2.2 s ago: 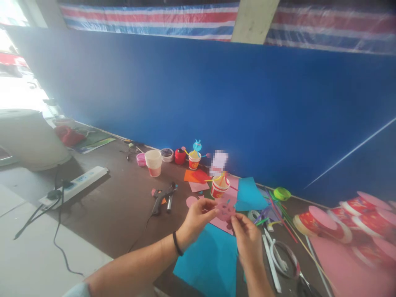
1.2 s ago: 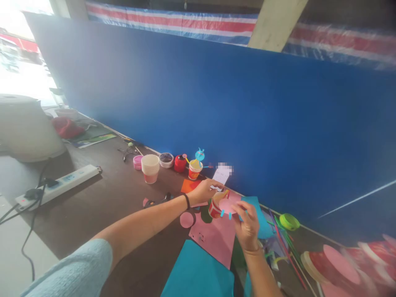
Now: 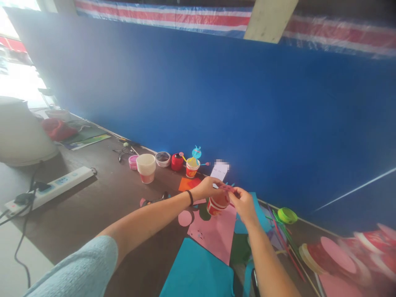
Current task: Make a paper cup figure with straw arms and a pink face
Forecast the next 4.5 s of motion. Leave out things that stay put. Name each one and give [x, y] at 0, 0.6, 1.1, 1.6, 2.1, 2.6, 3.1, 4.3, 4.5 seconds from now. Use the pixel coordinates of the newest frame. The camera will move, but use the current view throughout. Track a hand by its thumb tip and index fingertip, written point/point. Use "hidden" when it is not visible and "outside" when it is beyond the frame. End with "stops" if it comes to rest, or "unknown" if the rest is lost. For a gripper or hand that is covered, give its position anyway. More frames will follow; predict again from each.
left hand: [225, 191]/[225, 188] [225, 189]/[227, 189] [225, 185]/[225, 189] [225, 183]/[225, 187] [225, 186]/[225, 189] [228, 187]/[225, 190] [228, 185]/[226, 189] [218, 209]/[221, 193] [214, 212]/[220, 187]
right hand: [228, 191]/[228, 194] [228, 189]/[229, 192] [227, 190]/[227, 194] [224, 189]/[228, 195] [225, 188]/[233, 197] [225, 189]/[231, 198] [225, 189]/[229, 196] [223, 189]/[224, 189] [232, 194]/[235, 186]

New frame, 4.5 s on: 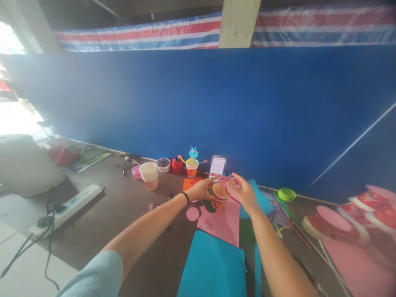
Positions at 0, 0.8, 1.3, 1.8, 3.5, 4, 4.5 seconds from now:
pink paper face with blue antennae: [226, 181] [232, 192] [232, 213] [232, 223] [173, 191] [200, 203] [227, 223]
red paper cup with straw arms: [220, 193] [223, 207] [219, 249] [218, 257] [172, 232] [201, 249] [230, 263]
short cut-down red paper cup: [218, 203] [216, 234] [214, 266] [213, 275] hidden [180, 188] [180, 188]
left hand: [218, 202]/[219, 180] [216, 219]/[221, 201] [218, 252]/[221, 241] [212, 268]/[218, 267] [155, 220]/[158, 216] [191, 233]/[189, 230] [213, 271]/[216, 271]
right hand: [230, 183]/[232, 176] [220, 213]/[221, 214] [222, 253]/[223, 252] [220, 261]/[223, 269] unknown

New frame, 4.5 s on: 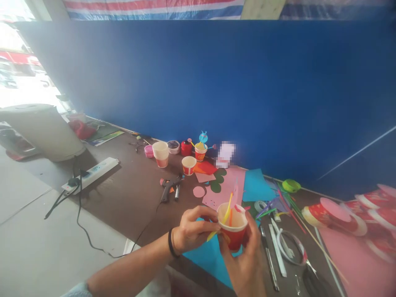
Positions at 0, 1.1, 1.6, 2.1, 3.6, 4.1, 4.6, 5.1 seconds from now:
pink paper face with blue antennae: [233, 196] [239, 201] [240, 203] hidden [231, 193] stops
red paper cup with straw arms: [233, 227] [233, 231] [235, 230] hidden [226, 223] [226, 221] stops
left hand: [218, 231]/[221, 230] [217, 242]/[223, 245] [218, 241]/[225, 242] [214, 224]/[221, 214] [227, 226]/[229, 226] [227, 223]/[230, 223] [229, 226]/[230, 225] [231, 224]/[230, 226]
right hand: [225, 233]/[247, 212] [227, 234]/[243, 224] [228, 230]/[245, 222] unknown

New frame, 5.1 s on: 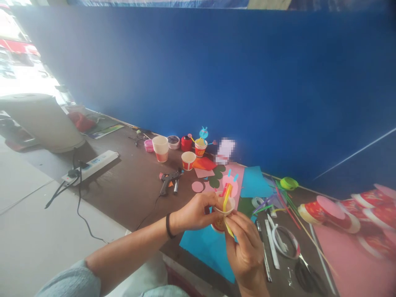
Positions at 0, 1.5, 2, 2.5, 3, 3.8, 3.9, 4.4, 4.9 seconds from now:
pink paper face with blue antennae: [231, 185] [230, 185] [235, 187] [240, 193] [238, 194] [222, 182] [225, 185] [217, 187] [213, 191]
red paper cup with straw arms: [222, 213] [224, 213] [226, 213] [226, 217] [223, 219] [225, 216] [225, 218] [222, 217] [215, 223]
left hand: [228, 216]/[226, 218] [228, 218]/[227, 221] [228, 220]/[230, 220] [225, 223]/[228, 222] [224, 224]/[227, 222] [216, 221]/[220, 219] [214, 220]/[219, 219] [213, 214]/[218, 191] [215, 220]/[220, 198]
right hand: [228, 226]/[224, 219] [228, 230]/[225, 221] [233, 226]/[230, 223] [230, 225]/[231, 221] [228, 225]/[230, 220] [245, 224]/[248, 214] [238, 217]/[239, 206] [222, 216]/[232, 206] [216, 225]/[230, 208]

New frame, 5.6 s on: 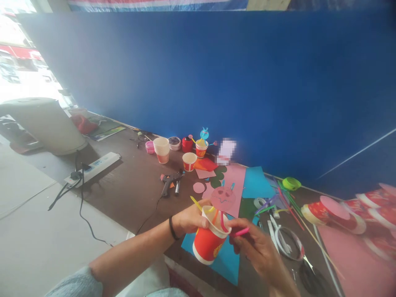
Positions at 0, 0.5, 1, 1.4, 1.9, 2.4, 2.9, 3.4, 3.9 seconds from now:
pink paper face with blue antennae: [223, 198] [228, 203] [230, 213] [232, 213] [232, 213] [228, 205] [228, 201] [234, 202] [213, 198]
red paper cup with straw arms: [210, 237] [209, 242] [206, 249] [206, 252] [208, 252] [209, 247] [214, 241] [224, 239] [205, 247]
left hand: [207, 226]/[224, 213] [206, 231]/[227, 215] [204, 243]/[232, 228] [204, 244]/[230, 234] [206, 247]/[228, 239] [206, 236]/[228, 228] [214, 241]/[231, 217] [213, 230]/[218, 222] [195, 244]/[201, 228]
right hand: [235, 237]/[227, 228] [234, 246]/[228, 242] [231, 267]/[225, 260] [231, 269]/[228, 268] [232, 264]/[231, 265] [235, 258]/[230, 247] [240, 234]/[235, 235] [245, 225]/[241, 230] [223, 219]/[220, 226]

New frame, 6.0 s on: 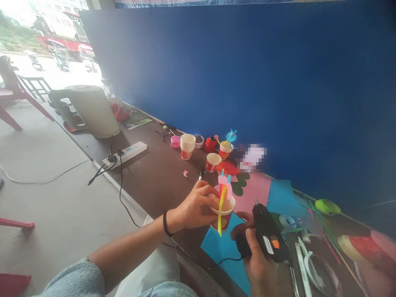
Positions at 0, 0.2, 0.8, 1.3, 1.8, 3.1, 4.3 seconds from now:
pink paper face with blue antennae: [225, 186] [222, 182] [228, 190] [227, 189] [220, 184] [166, 155] [227, 182]
red paper cup with straw arms: [222, 211] [218, 204] [215, 202] [214, 200] [209, 196] [173, 180] [224, 215]
black hot glue gun: [265, 233] [258, 244] [242, 241] [241, 240] [235, 235] [193, 185] [189, 188]
left hand: [222, 219]/[221, 213] [220, 215]/[220, 211] [213, 210]/[218, 212] [213, 210]/[218, 212] [207, 206]/[212, 207] [171, 185]/[171, 184] [224, 225]/[222, 216]
right hand: [251, 230]/[248, 231] [243, 243]/[240, 247] [230, 247]/[227, 243] [230, 246]/[228, 243] [225, 242]/[223, 240] [188, 197]/[193, 192] [223, 222]/[235, 200]

